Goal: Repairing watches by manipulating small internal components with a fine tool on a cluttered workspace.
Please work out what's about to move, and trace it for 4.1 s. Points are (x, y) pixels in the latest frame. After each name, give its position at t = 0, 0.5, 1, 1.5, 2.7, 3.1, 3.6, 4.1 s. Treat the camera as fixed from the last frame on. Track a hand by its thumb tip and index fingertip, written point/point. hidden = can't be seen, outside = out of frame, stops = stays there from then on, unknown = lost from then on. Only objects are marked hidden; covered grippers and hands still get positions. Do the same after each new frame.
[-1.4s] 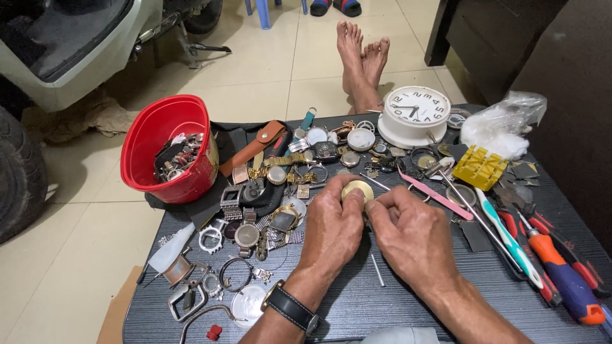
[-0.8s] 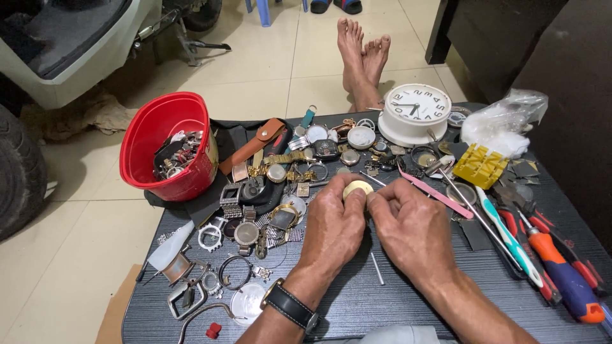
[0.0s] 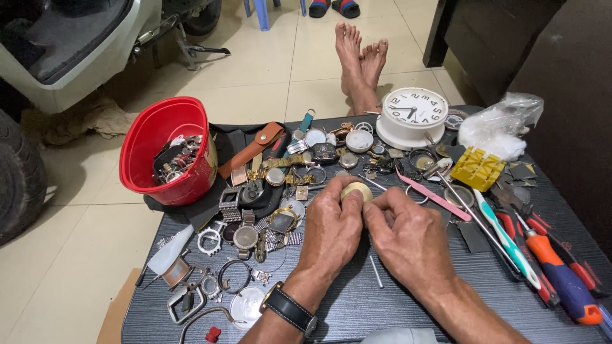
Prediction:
right hand: (370, 211)/(373, 220) (373, 207)/(375, 214) (375, 204)/(375, 210) (378, 201)/(377, 207) (379, 202)/(378, 208) (375, 211)/(375, 217) stops

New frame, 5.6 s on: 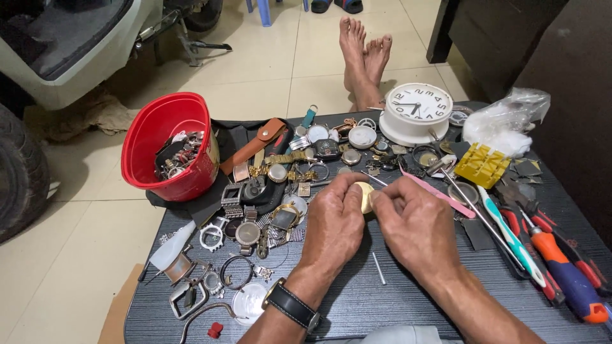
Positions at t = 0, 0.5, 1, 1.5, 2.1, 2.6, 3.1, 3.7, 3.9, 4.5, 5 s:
left hand: (351, 188)/(368, 179) (361, 193)/(358, 176) (362, 196)/(358, 177) (357, 192)/(357, 173) (359, 194)/(361, 175) (356, 192)/(358, 174) (357, 195)/(362, 180) stops

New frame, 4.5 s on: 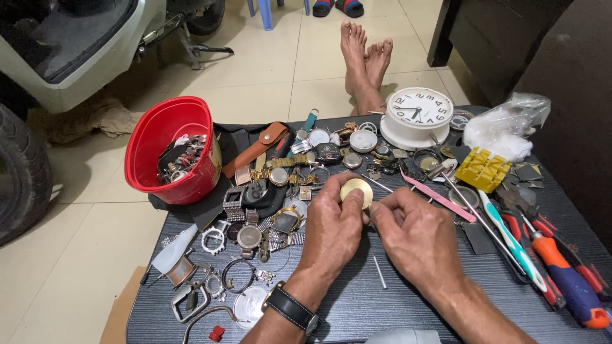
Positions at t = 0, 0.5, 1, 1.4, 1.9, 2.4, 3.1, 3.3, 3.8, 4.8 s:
left hand: (357, 196)/(362, 179) (361, 197)/(364, 181) (358, 196)/(363, 179) (359, 196)/(363, 181) (359, 197)/(364, 180) (360, 196)/(366, 180) (369, 202)/(373, 187) (363, 197)/(367, 181) (360, 197)/(364, 184) (362, 196)/(362, 184)

